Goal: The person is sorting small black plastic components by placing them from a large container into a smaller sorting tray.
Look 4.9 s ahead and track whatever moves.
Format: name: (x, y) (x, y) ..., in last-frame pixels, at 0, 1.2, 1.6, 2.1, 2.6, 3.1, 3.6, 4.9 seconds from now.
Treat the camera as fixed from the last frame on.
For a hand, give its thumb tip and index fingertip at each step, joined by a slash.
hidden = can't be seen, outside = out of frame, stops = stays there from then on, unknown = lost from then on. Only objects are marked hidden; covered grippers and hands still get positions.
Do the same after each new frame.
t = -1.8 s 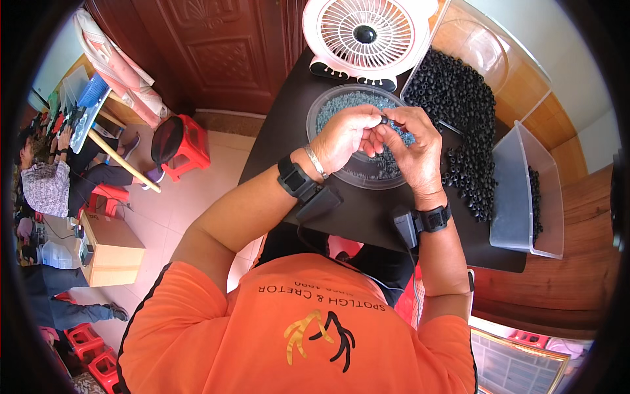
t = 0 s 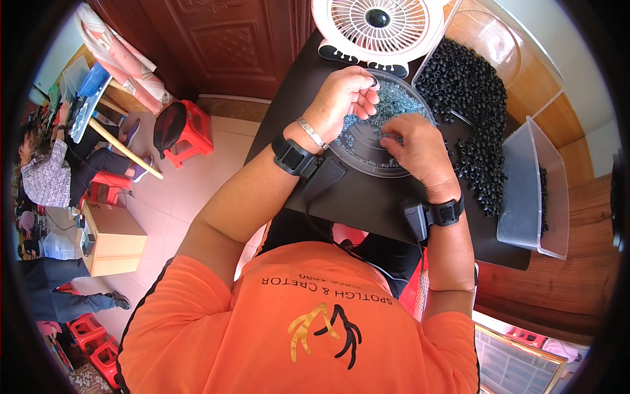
small black plastic cap: hidden (394, 111) (393, 112) (362, 76) (366, 78) (369, 77) (370, 78) (398, 111)
right hand: (392, 137)/(390, 132) (403, 112)/(399, 110) (400, 115)/(396, 112) (401, 123)/(394, 110) (416, 127)/(412, 123) (406, 127)/(403, 123) (388, 130)/(387, 125) (407, 110)/(399, 104)

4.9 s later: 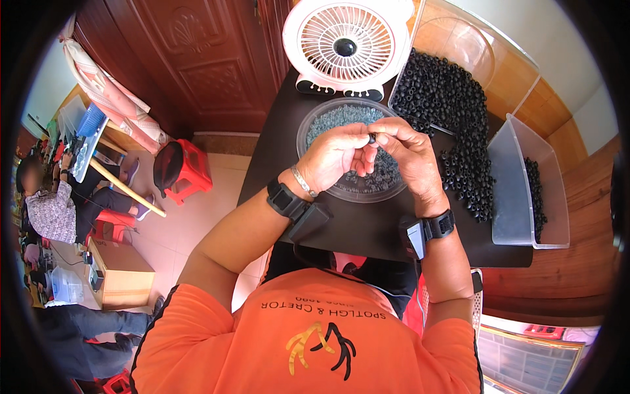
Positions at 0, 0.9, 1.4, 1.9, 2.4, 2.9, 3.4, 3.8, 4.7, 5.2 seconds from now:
small black plastic cap: (372, 138) (364, 136) (369, 138) (375, 146) (370, 139) (377, 143) (380, 150) (378, 149) (375, 138) (375, 141)
left hand: (365, 134)/(375, 143) (356, 132)/(368, 136) (362, 135)/(368, 144) (369, 142)/(376, 152) (362, 132)/(370, 145) (369, 137)/(378, 148) (375, 147)/(378, 157) (374, 145)/(376, 157) (366, 136)/(375, 143) (371, 138)/(378, 147)
right hand: (381, 135)/(372, 131) (367, 144)/(372, 133) (439, 163)/(441, 157) (418, 147)/(417, 142) (385, 143)/(380, 136) (391, 137)/(387, 132) (390, 148)/(386, 145) (386, 143)/(384, 142) (374, 148)/(380, 132) (380, 140)/(380, 136)

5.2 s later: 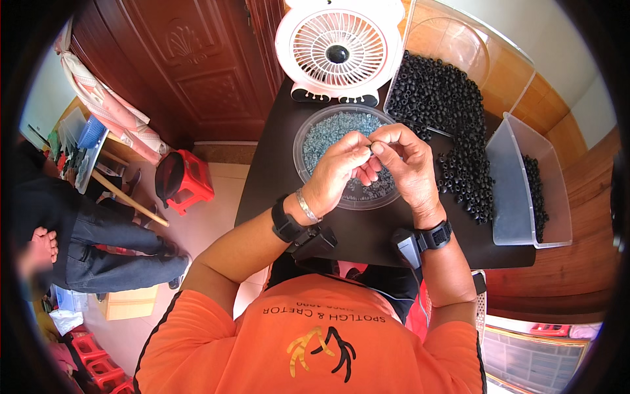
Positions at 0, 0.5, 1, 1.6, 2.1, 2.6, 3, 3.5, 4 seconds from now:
small black plastic cap: hidden hidden hidden hidden hidden (396, 144) (377, 156) (365, 142) (352, 129)
left hand: (366, 146)/(374, 154) (361, 148)/(370, 153) (357, 145)/(370, 145) (355, 139)/(365, 140) (359, 141)/(367, 146) (368, 147)/(377, 154) (374, 155)/(384, 157) (360, 139)/(366, 146) (344, 127)/(352, 131)
right hand: (376, 147)/(375, 144) (371, 157)/(378, 144) (457, 121)/(468, 119) (426, 139)/(425, 130) (430, 148)/(431, 142) (399, 154)/(397, 130) (380, 169)/(373, 147) (385, 154)/(379, 139) (369, 167)/(367, 164)

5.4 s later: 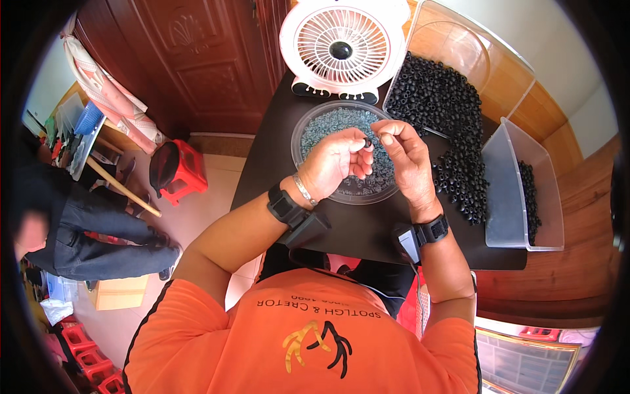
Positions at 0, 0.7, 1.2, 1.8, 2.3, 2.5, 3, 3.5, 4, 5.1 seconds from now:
small black plastic cap: (367, 143) (368, 144) (365, 152) (369, 153) (374, 152) (372, 150) (374, 153) (376, 154) (378, 153) (373, 151)
left hand: (359, 139)/(368, 147) (358, 141)/(368, 149) (355, 144)/(366, 153) (363, 150)/(368, 158) (366, 146)/(376, 157) (364, 143)/(374, 156) (366, 147)/(375, 154) (371, 153)/(373, 161) (372, 149)/(376, 158) (367, 146)/(374, 157)
right hand: (384, 133)/(378, 132) (374, 143)/(374, 137) (384, 153)/(386, 150) (444, 154)/(440, 148) (391, 142)/(388, 132) (386, 141)/(379, 139) (379, 144)/(378, 139) (382, 147)/(377, 143) (389, 142)/(380, 144) (379, 143)/(377, 144)

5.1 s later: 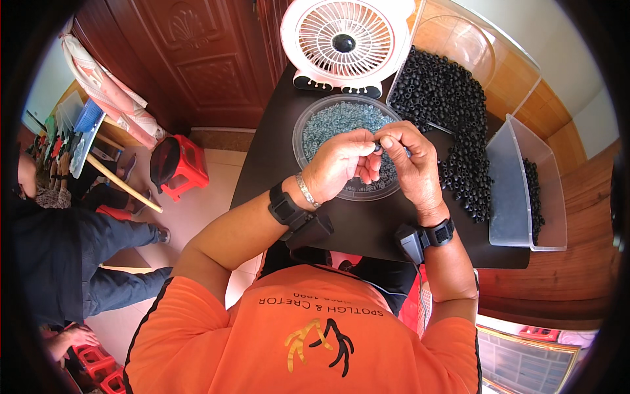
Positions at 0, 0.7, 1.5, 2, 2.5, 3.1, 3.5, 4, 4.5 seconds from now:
left hand: (371, 141)/(378, 153) (363, 138)/(381, 142) (366, 137)/(384, 150) outside outside (99, 211)/(127, 187) (137, 127)/(165, 114) (242, 168)/(234, 159) (247, 178)/(234, 166)
right hand: (383, 139)/(381, 140) (370, 152)/(379, 131) (407, 134)/(416, 121) (466, 139)/(469, 132) (432, 146)/(431, 142) (433, 127)/(434, 124) (425, 130)/(426, 127) (418, 126)/(420, 122) (414, 126)/(416, 118)

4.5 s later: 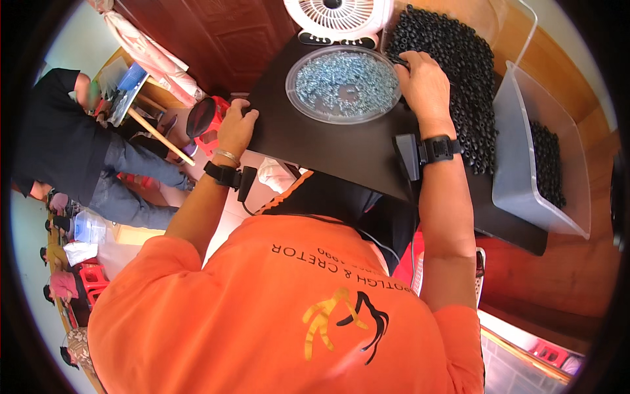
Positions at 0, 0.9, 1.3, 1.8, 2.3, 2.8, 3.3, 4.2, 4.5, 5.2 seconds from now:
small black plastic cap: (404, 63) (398, 65) hidden hidden hidden hidden hidden (377, 77) (374, 79) (368, 83)
left hand: (254, 111)/(246, 103) (260, 111)/(251, 103) (267, 113)/(257, 106) (267, 113)/(258, 105) (272, 114)/(262, 105) (275, 28)/(267, 21) (393, 70)/(399, 76) (367, 73)/(385, 91) (366, 78)/(380, 94) (358, 77)/(376, 88)
right hand: (402, 66)/(406, 59) (396, 68)/(398, 60) (408, 76)/(409, 68) (410, 77)/(412, 70) (413, 75)/(415, 70) (412, 75)/(417, 72) (423, 68)/(425, 58) (375, 83)/(379, 72) (368, 84)/(372, 78) (366, 90)/(364, 72)

